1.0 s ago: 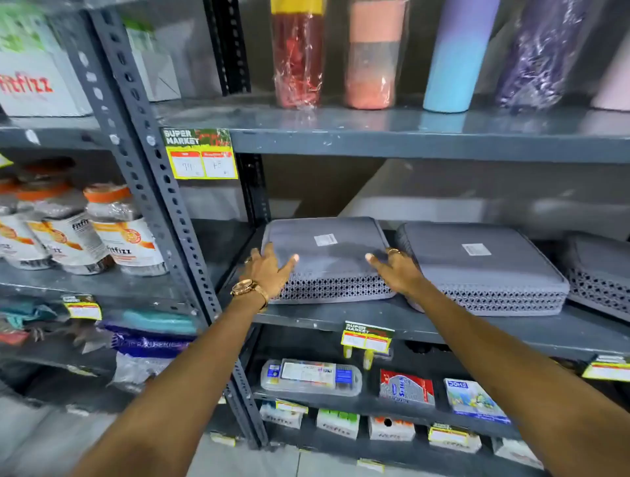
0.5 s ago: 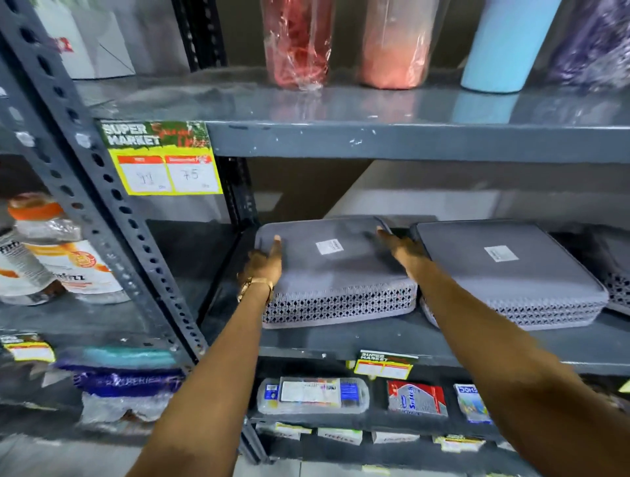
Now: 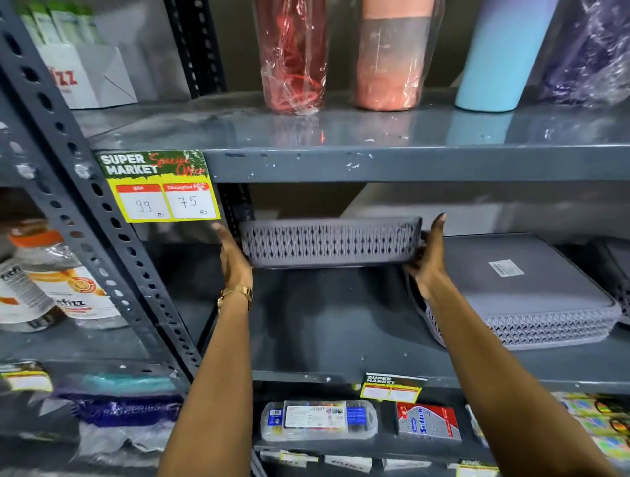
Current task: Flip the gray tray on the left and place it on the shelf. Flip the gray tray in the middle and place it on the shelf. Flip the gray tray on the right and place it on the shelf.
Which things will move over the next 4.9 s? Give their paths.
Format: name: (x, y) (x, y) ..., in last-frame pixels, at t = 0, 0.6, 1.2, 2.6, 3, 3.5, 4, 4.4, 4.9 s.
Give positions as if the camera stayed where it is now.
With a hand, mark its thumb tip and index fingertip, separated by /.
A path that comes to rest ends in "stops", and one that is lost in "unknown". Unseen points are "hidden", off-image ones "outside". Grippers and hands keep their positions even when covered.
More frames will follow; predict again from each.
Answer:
gray perforated plastic tray: (331, 242) (321, 299) (294, 300) stops
gray perforated plastic tray: (514, 288) (514, 288) (515, 296) (528, 272) (513, 300) (519, 299) stops
gray perforated plastic tray: (612, 270) (612, 270) (612, 270) (612, 270) (612, 270) (612, 270) outside outside outside
left hand: (213, 220)/(232, 233) (254, 278)/(223, 281) (476, 265)/(448, 243) (461, 207)/(400, 235) (482, 286)/(446, 286) (603, 266)/(551, 248) outside outside outside
right hand: (441, 208)/(408, 227) (387, 285)/(396, 289) (528, 243)/(530, 245) outside/(605, 246) (582, 299)/(591, 300) outside outside outside outside

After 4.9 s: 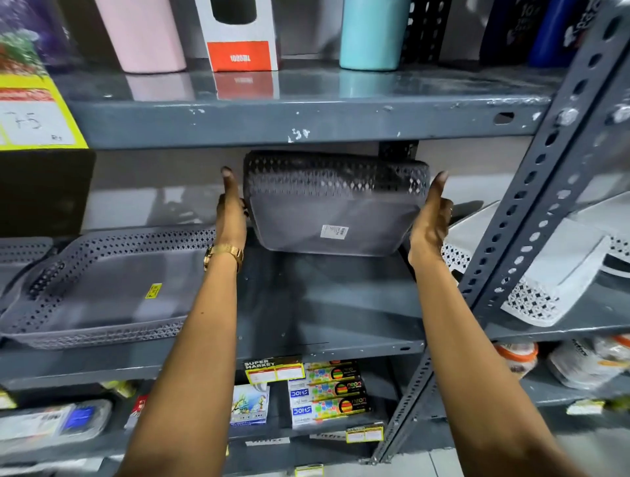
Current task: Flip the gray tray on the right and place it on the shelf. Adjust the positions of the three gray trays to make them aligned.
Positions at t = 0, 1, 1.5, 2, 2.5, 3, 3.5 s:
gray perforated plastic tray: (18, 262) (18, 262) (18, 262) outside outside outside outside
gray perforated plastic tray: (126, 287) (126, 287) (126, 287) (128, 285) (140, 262) (118, 291) (109, 304)
gray perforated plastic tray: (337, 204) (322, 267) (316, 271) (305, 273) (305, 253) (299, 284) (296, 293)
left hand: (224, 166)/(248, 197) (258, 262)/(245, 262) (49, 291)/(31, 275) (14, 311)/(16, 295) (34, 281)/(36, 266) (7, 312)/(10, 289) outside
right hand: (444, 175)/(432, 196) (367, 285)/(380, 256) (208, 267)/(248, 270) (224, 284)/(241, 286) (229, 261)/(240, 264) (213, 295)/(229, 297) (208, 306)/(221, 306)

